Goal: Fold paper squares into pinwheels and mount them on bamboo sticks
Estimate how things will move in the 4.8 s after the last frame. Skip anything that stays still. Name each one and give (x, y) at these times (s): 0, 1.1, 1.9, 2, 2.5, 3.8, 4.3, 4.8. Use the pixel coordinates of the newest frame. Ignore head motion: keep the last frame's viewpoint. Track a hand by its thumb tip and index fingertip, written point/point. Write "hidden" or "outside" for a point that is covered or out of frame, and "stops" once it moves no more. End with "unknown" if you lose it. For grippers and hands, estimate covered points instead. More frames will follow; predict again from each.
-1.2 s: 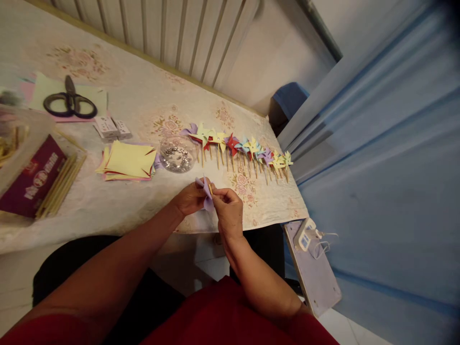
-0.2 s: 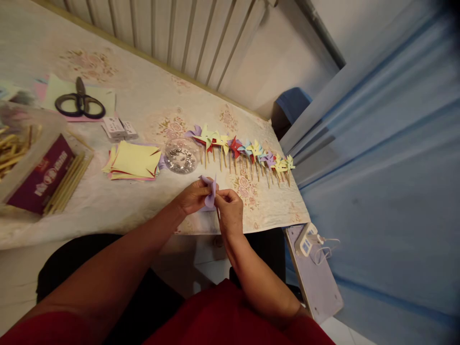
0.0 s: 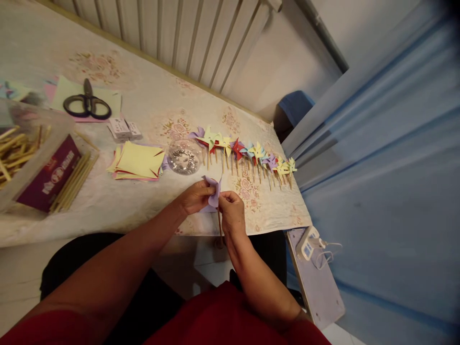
purple paper pinwheel on a bamboo stick: (215, 194) (207, 182) (212, 181) (212, 182) (212, 181) (216, 178) stops
left hand: (219, 190)/(218, 190) (209, 177)/(205, 177) (208, 178)/(204, 183) (209, 178)/(204, 183) (212, 180)/(208, 183) (215, 182)/(210, 187) (214, 186)/(209, 189) (213, 186)/(208, 189)
right hand: (216, 196)/(219, 198) (216, 206)/(215, 211) (218, 205)/(215, 208) stops

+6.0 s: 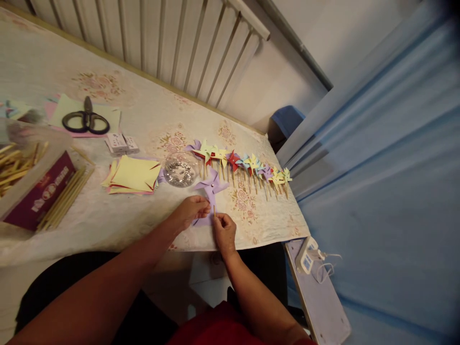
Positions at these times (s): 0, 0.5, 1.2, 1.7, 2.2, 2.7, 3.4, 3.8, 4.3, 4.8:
purple paper pinwheel on a bamboo stick: (213, 191) (211, 192) (206, 187) (208, 185) (207, 185) (204, 185) stops
left hand: (213, 205)/(209, 205) (217, 212)/(213, 210) (213, 207)/(210, 207) (211, 203)/(206, 201) (199, 189)/(196, 187) (197, 186)/(197, 189) (197, 186)/(198, 187) (197, 187)/(197, 188) (198, 186)/(197, 183) (197, 183)/(199, 183)

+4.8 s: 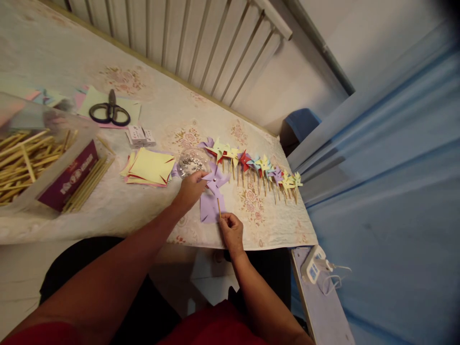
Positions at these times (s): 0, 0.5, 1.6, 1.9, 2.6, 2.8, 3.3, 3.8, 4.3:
left hand: (209, 180)/(211, 179) (208, 182)/(209, 180) (206, 188)/(208, 184) (205, 188)/(206, 185) (203, 185)/(202, 185) (203, 184)/(202, 186) (197, 194)/(199, 195) (192, 206)/(194, 204) (189, 208)/(191, 206)

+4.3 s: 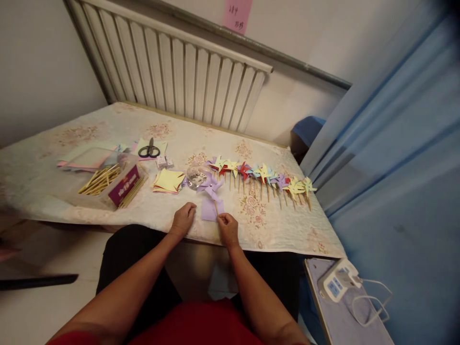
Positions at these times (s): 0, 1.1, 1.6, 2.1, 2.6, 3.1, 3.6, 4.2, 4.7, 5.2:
left hand: (194, 209)/(196, 208) (197, 213)/(199, 214) (197, 213)/(199, 217) (198, 208)/(199, 212) (199, 197)/(196, 195) (198, 193)/(198, 195) (198, 193)/(197, 195) (197, 193)/(197, 196) (200, 204)/(200, 206) (207, 205)/(206, 208)

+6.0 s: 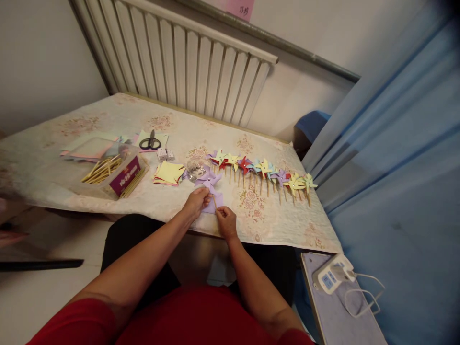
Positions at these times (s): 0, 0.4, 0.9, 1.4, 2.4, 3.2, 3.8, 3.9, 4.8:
purple paper pinwheel on a bamboo stick: (211, 184) (210, 184) (211, 183) (214, 184) (211, 184) (203, 188) (206, 192) (206, 192) (193, 185)
left hand: (211, 189)/(209, 191) (211, 190)/(209, 193) (214, 197)/(213, 198) (218, 200)/(215, 202) (216, 204)/(215, 206) (209, 208)/(210, 208) (209, 212)/(210, 212) (208, 212)/(209, 212) (194, 201)/(187, 207)

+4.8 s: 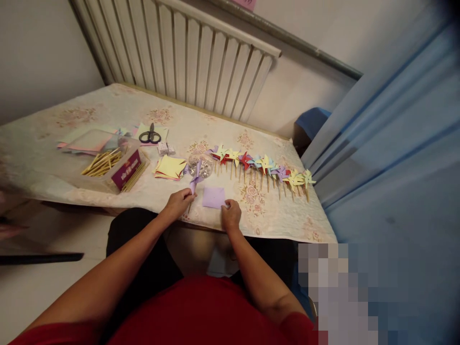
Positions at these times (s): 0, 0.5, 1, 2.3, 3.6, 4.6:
purple paper pinwheel on a bamboo stick: (195, 179) (196, 184) (206, 190) (223, 201) stops
bare bamboo stick: hidden hidden hidden hidden (143, 173) (237, 202)
left hand: (197, 195)/(189, 201) (196, 200)/(188, 207) (198, 204)/(196, 209) (135, 189)/(135, 187) (141, 193)/(140, 192) (226, 219)/(225, 223)
right hand: (225, 207)/(224, 203) (216, 203)/(214, 199) (224, 201)/(222, 193) (248, 207)/(245, 206) (248, 207)/(245, 206) (230, 215)/(227, 217)

